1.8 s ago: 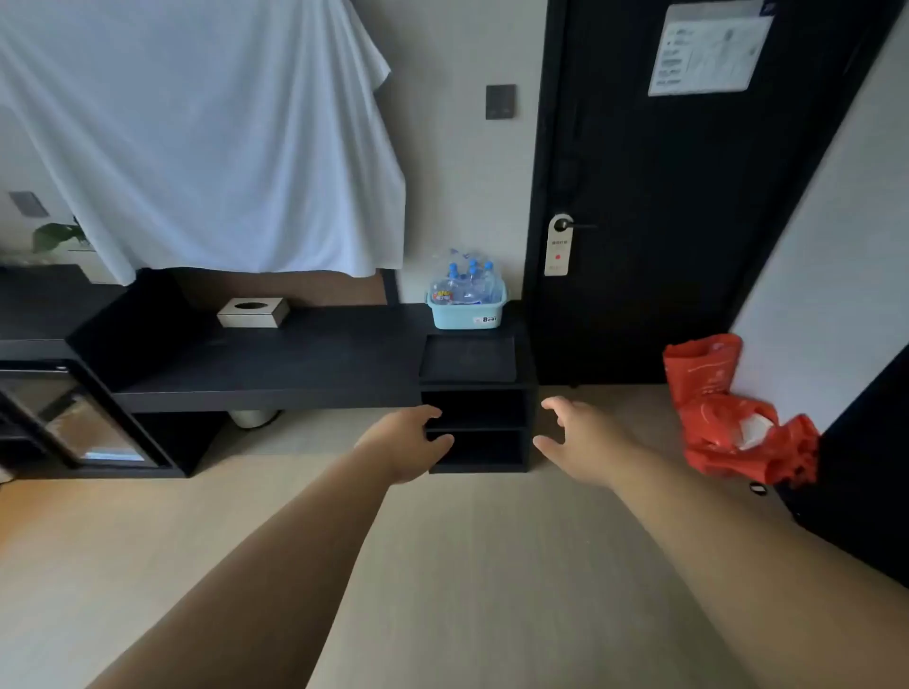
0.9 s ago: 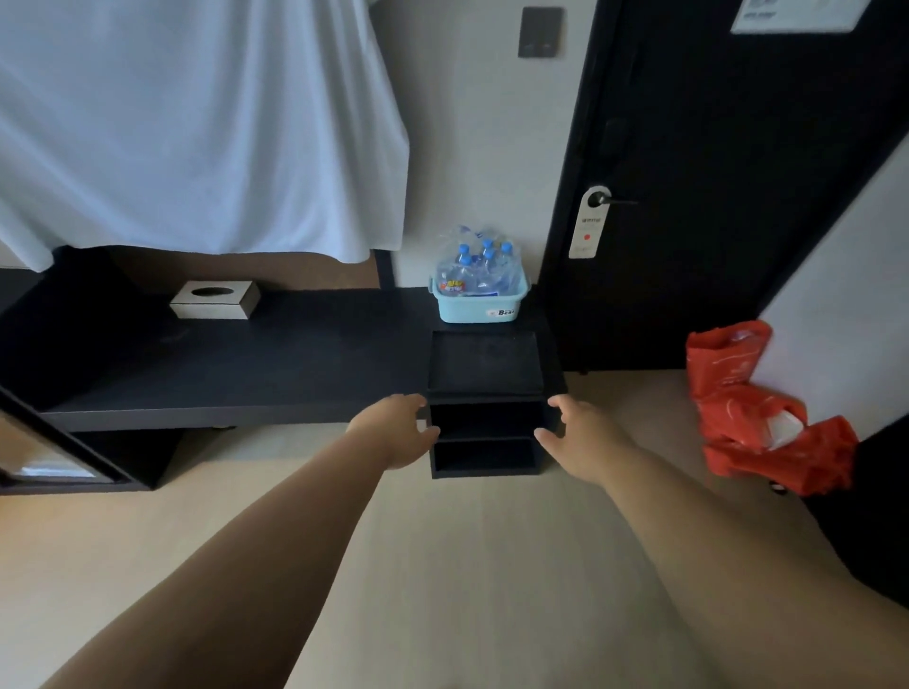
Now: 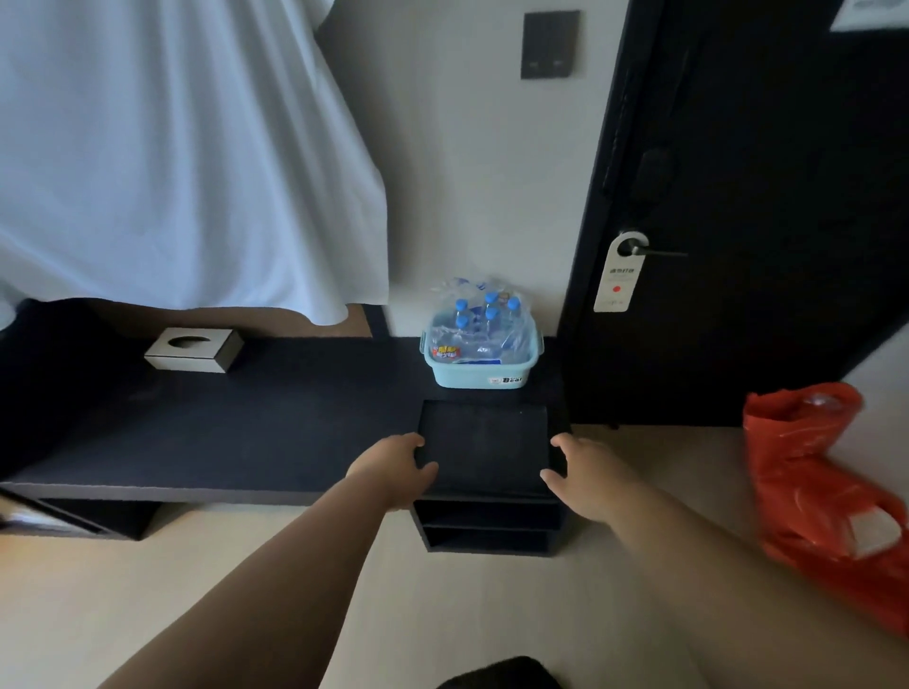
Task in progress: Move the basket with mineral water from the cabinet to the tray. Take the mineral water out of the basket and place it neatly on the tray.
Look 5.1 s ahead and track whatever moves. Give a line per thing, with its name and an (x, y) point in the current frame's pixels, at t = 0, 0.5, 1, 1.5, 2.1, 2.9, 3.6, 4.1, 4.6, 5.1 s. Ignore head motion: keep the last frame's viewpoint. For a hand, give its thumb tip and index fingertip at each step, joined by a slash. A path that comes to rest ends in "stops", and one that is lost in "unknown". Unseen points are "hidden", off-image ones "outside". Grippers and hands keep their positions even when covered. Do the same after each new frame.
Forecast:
water bottle with blue cap: (463, 345) (463, 345) (463, 345) (463, 345) (463, 345) (464, 345) (464, 320) (454, 296) (443, 331) (432, 408)
water bottle with blue cap: (491, 338) (491, 338) (491, 338) (491, 338) (491, 338) (494, 337) (492, 307) (480, 286) (469, 319) (457, 386)
left hand: (435, 463)/(421, 439) (427, 410)/(415, 402) (420, 330)/(417, 326) (428, 315)/(426, 314) (458, 311)/(450, 311) (465, 328)/(462, 326) (465, 299)/(460, 301) (456, 273)/(448, 267) (447, 306)/(439, 303) (440, 379)/(430, 380)
right hand: (544, 468)/(555, 438) (530, 415)/(538, 394) (495, 347)/(508, 336) (486, 335)/(498, 325) (499, 317)/(506, 314) (488, 322)/(495, 317) (490, 292)/(498, 290) (476, 270)/(491, 268) (464, 303)/(482, 303) (450, 371)/(464, 372)

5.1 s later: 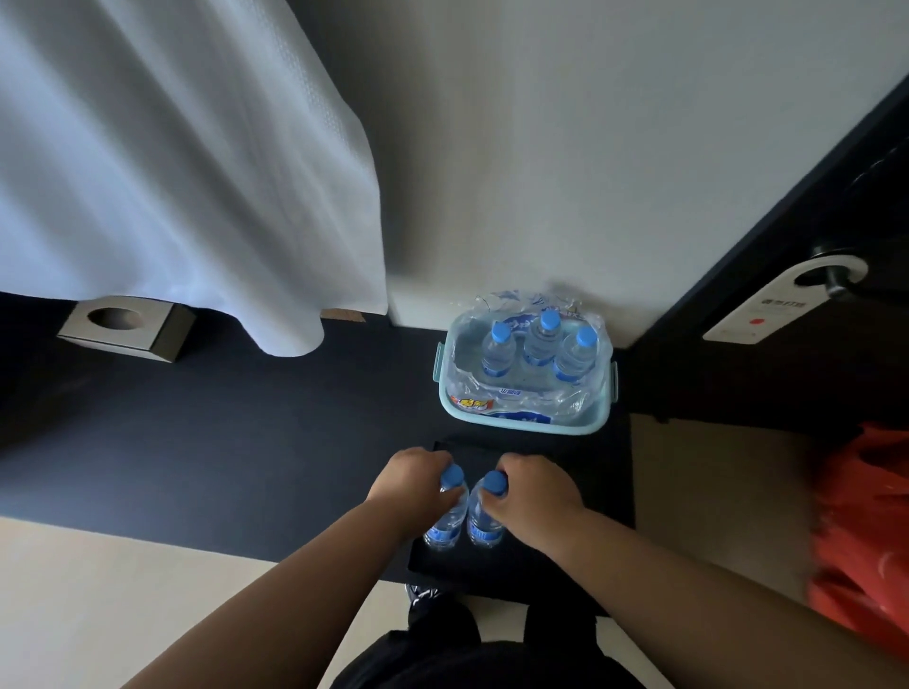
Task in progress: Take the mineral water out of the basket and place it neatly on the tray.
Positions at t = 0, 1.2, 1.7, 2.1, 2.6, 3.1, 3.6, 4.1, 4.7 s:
water bottle with blue cap: (498, 351) (498, 351) (498, 351) (498, 351) (498, 351) (503, 344) (501, 356) (514, 358) (520, 375)
water bottle with blue cap: (577, 355) (577, 355) (577, 355) (577, 355) (577, 355) (573, 357) (568, 359) (564, 362) (566, 380)
left hand: (462, 486)/(446, 476) (481, 447)/(456, 452) (465, 455)/(457, 469) (469, 416)/(459, 414) (498, 353)/(489, 351) (508, 346)/(502, 329) (501, 341)/(500, 330) (523, 335)/(514, 325) (541, 349)/(531, 337)
right hand: (479, 488)/(502, 485) (493, 452)/(503, 451) (510, 462)/(517, 450) (533, 423)/(535, 416) (558, 363)/(557, 353) (570, 349)/(570, 327) (574, 354)/(585, 339) (569, 342)/(583, 336) (572, 353)/(589, 344)

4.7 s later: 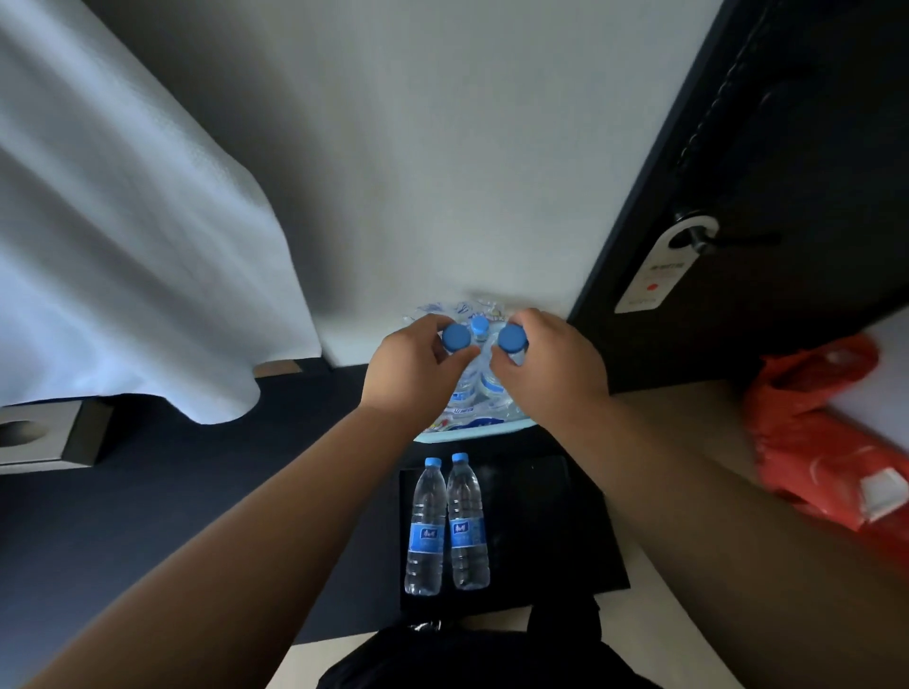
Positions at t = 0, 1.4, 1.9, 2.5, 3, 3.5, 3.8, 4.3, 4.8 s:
water bottle with blue cap: (459, 378) (510, 536) (507, 539) (502, 532) (502, 532) (502, 532) (502, 532) (509, 535) (508, 510)
water bottle with blue cap: (501, 372) (548, 529) (548, 530) (539, 528) (539, 528) (539, 528) (539, 528) (547, 530) (549, 504)
left hand: (470, 347)/(459, 339) (519, 474)/(498, 487) (514, 463)/(491, 476) (482, 501)/(464, 502) (402, 531)/(393, 543) (401, 528)/(392, 543) (399, 523)/(392, 543) (398, 534)/(396, 553) (379, 526)/(383, 544)
right hand: (498, 345)/(512, 333) (530, 479)/(539, 480) (531, 462)/(542, 479) (557, 511)/(565, 517) (571, 517)/(589, 528) (566, 511)/(587, 521) (575, 509)/(588, 523) (583, 507)/(590, 529) (583, 490)/(587, 518)

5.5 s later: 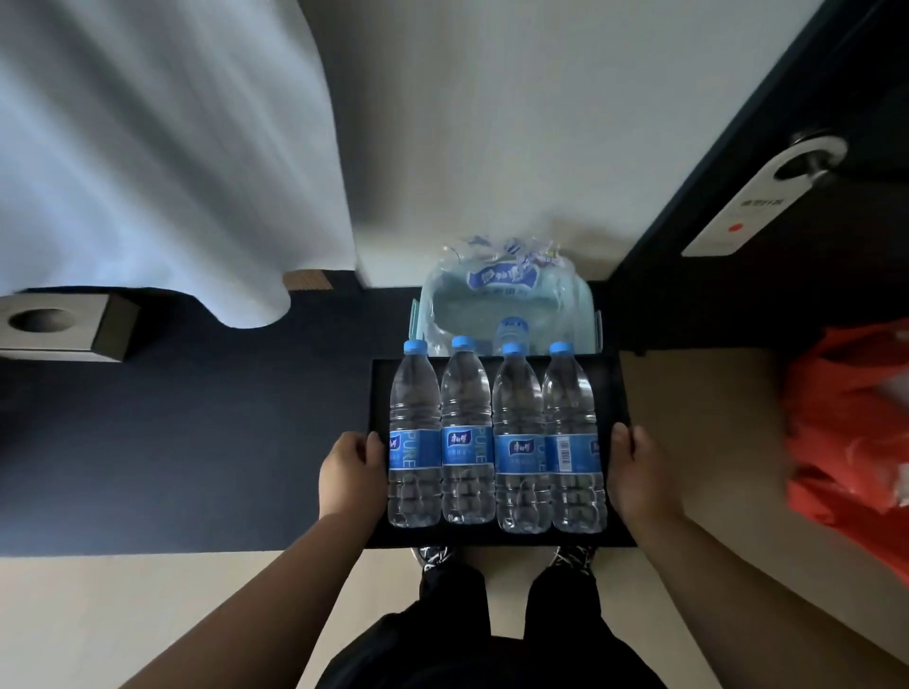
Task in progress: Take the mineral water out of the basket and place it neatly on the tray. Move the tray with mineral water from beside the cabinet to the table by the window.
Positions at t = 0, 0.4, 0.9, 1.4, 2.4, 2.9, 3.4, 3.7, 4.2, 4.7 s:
black rectangular tray: (498, 450) (502, 454) (524, 479) (447, 529) outside outside outside outside outside outside
water bottle with blue cap: (415, 438) (406, 456) (442, 546) (346, 662) outside outside outside outside outside outside
water bottle with blue cap: (466, 433) (465, 429) (484, 461) (411, 508) outside outside outside outside outside outside
water bottle with blue cap: (520, 442) (526, 436) (553, 456) (481, 493) outside outside outside outside outside outside
water bottle with blue cap: (571, 442) (584, 435) (615, 444) (544, 467) outside outside outside outside outside outside
left hand: (368, 437)/(374, 457) (354, 436)/(361, 462) (358, 507)/(372, 536) (266, 618)/(289, 640) outside outside outside outside outside outside
right hand: (619, 423)/(613, 454) (632, 414)/(622, 444) (651, 406)/(647, 437) (565, 412)/(565, 444) outside outside outside outside outside outside

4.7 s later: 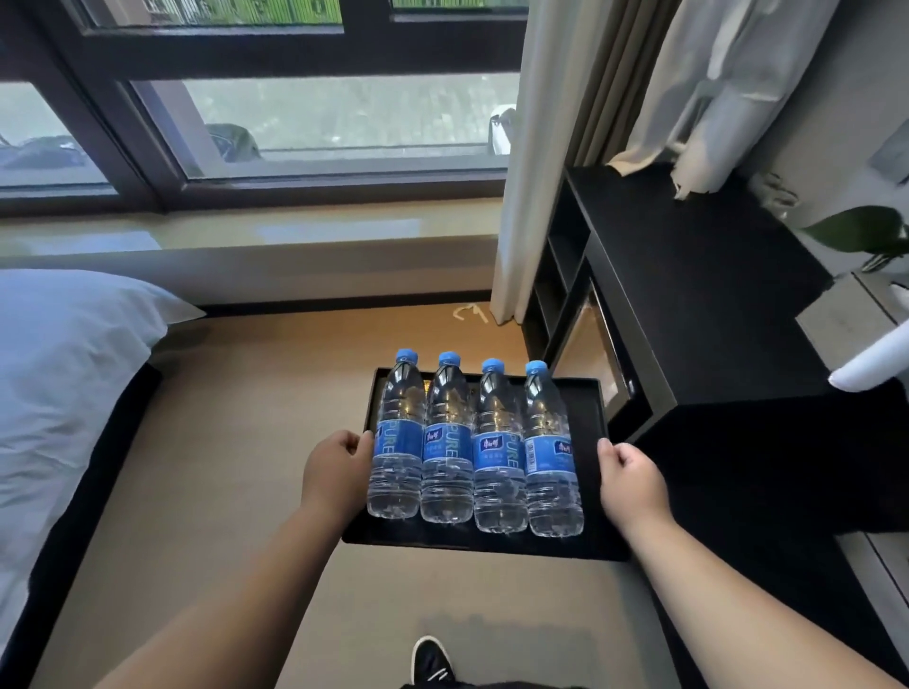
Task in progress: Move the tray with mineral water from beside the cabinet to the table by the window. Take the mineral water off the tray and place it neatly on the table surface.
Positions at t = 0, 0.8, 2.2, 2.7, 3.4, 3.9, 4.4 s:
black rectangular tray: (487, 462) (536, 317) (636, 239) (665, 242) stops
water bottle with blue cap: (399, 438) (465, 310) (622, 215) (651, 221) (664, 227) (655, 228) (656, 224)
water bottle with blue cap: (447, 442) (505, 308) (639, 232) (670, 239) (674, 245) (665, 247) (667, 242)
water bottle with blue cap: (498, 449) (558, 278) (665, 192) (703, 199) (703, 208) stops
water bottle with blue cap: (548, 452) (594, 276) (683, 208) (722, 215) (714, 227) (702, 231) (710, 228)
left hand: (366, 436)/(366, 464) (443, 304)/(445, 325) (604, 198)/(589, 205) (632, 200)/(619, 206) (652, 204)/(642, 207) (650, 212)/(643, 217) (648, 214)/(641, 212)
right hand: (603, 442)/(606, 478) (621, 306)/(625, 327) (700, 287)/(679, 298) (728, 292)/(708, 300) (709, 302)/(692, 311) (701, 304)/(691, 309) (712, 304)/(702, 307)

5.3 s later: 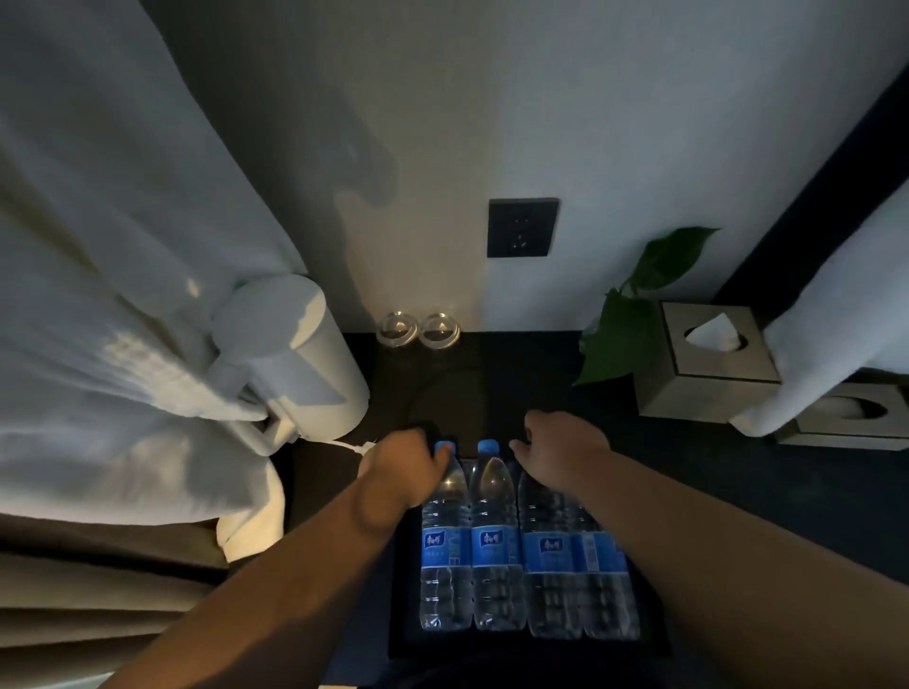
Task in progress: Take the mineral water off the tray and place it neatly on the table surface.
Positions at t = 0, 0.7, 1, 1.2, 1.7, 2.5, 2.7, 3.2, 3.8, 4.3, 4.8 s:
water bottle with blue cap: (446, 538) (441, 542) (442, 545) (441, 555) (449, 481) (496, 321) (499, 317) (496, 312) stops
water bottle with blue cap: (494, 538) (494, 556) (499, 564) (502, 567) (507, 492) (544, 321) (540, 316) stops
left hand: (448, 439)/(425, 446) (449, 444)/(428, 461) (453, 440)/(430, 455) (457, 450)/(437, 456) (469, 412)/(439, 412) (516, 249)/(485, 243) (516, 254)/(493, 248) (503, 272)/(486, 265) (508, 334)/(492, 326) (536, 427)/(514, 403) (551, 446)/(525, 444)
right hand: (510, 440)/(529, 437) (462, 465)/(487, 462) (466, 464)/(493, 462) (473, 468)/(491, 477) (489, 437)/(500, 428) (542, 272)/(537, 259) (538, 275)/(535, 263) (542, 288)/(535, 243) (544, 353)/(544, 275) (566, 433)/(570, 406) (555, 454)/(573, 444)

